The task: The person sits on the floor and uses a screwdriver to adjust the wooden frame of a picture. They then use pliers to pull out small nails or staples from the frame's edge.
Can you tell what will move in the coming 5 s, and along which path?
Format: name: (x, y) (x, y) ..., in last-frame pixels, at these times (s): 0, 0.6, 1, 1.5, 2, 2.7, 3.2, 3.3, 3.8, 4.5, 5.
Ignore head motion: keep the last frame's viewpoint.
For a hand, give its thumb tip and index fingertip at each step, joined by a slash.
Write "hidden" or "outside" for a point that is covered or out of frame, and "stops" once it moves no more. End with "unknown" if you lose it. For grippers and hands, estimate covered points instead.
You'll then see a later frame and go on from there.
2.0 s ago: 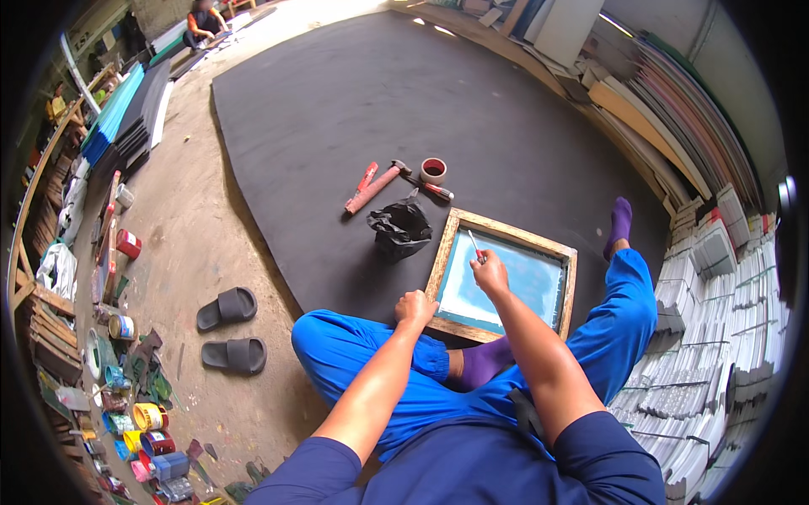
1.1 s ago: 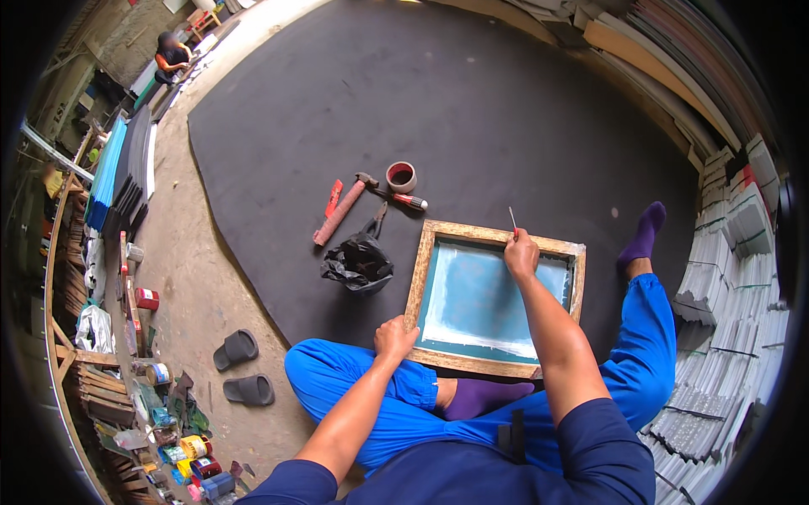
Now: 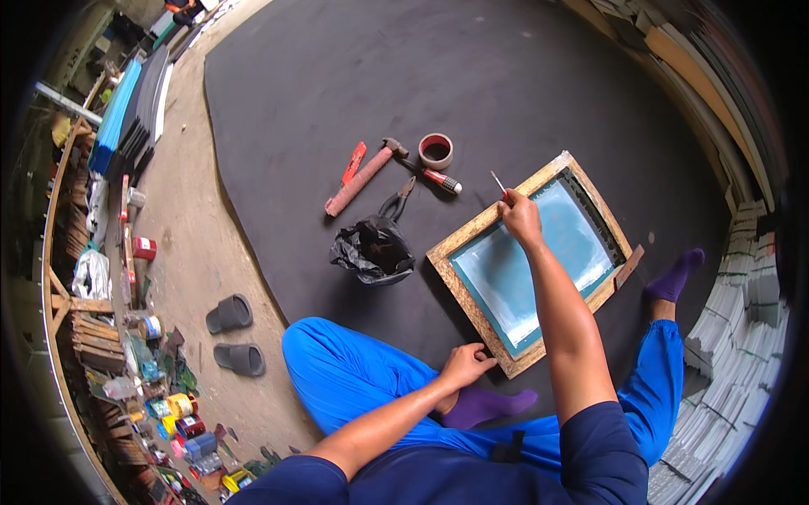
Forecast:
small red-handled screwdriver: (502, 189) (483, 282) (491, 282) (475, 283) (455, 273) (449, 272) stops
small bin lined with black plastic bag: (373, 251) (373, 251) (340, 240) (331, 242) stops
left hand: (495, 358)/(485, 350) (434, 264)/(426, 238) (404, 239)/(395, 247) (429, 257)/(427, 245) (433, 252)/(435, 251) stops
right hand: (501, 201)/(504, 192) (479, 294)/(485, 285) (486, 293)/(494, 286) (474, 293)/(479, 275) (459, 291)/(458, 274) (451, 290)/(454, 275) (444, 292)/(450, 274) (442, 291)/(447, 274) (447, 300)/(454, 275) (442, 296)/(449, 282) (440, 288)/(447, 271)

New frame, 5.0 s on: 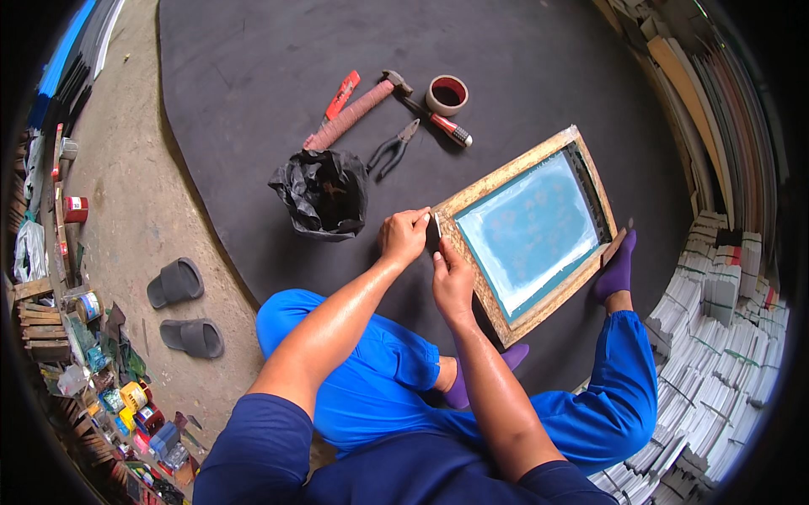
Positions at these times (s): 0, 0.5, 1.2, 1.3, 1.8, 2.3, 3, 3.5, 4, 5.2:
right hand: (437, 253)/(444, 233) (433, 253)/(439, 237) (431, 255)/(438, 236) (432, 254)/(438, 233) (439, 248)/(436, 234) (456, 251)/(458, 234) (453, 249)/(450, 237) (450, 242)/(449, 229) (448, 249)/(447, 232) (452, 244)/(447, 232)

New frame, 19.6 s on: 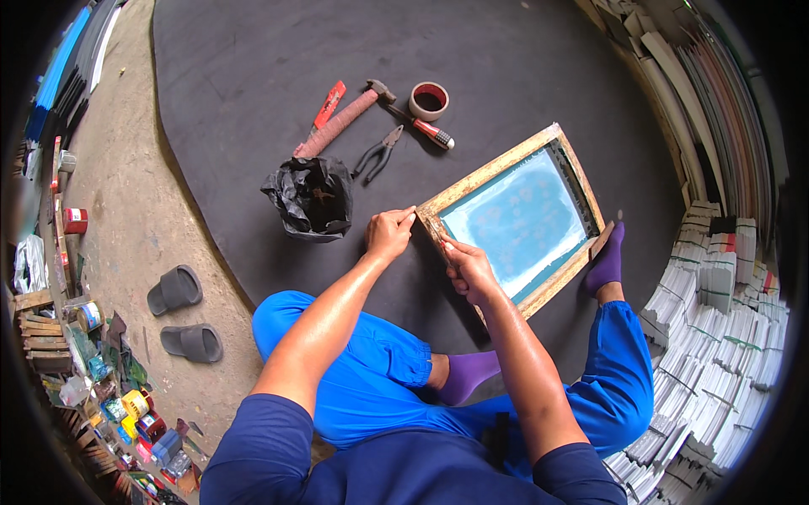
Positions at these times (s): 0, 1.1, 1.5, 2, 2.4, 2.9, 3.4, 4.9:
wooden frame with blue screen: (512, 227) (511, 227) (514, 229) (515, 228) (500, 235) (481, 252) (469, 265) (460, 257)
small red-handled screwdriver: (444, 239) (443, 235) (496, 248) (517, 260) (476, 262) (438, 270) (473, 175) (461, 165)
left hand: (412, 215)/(413, 210) (412, 215)/(412, 209) (426, 240)/(412, 231) (469, 270)/(428, 250) (423, 246)/(397, 210) (400, 222)/(400, 184) (416, 227)/(405, 191) (420, 221)/(412, 192)
right hand: (447, 249)/(440, 239) (450, 244)/(443, 236) (492, 261)/(500, 257) (519, 275)/(525, 273) (476, 281)/(484, 276) (434, 283)/(439, 279) (481, 194)/(477, 176) (478, 175)/(464, 164)

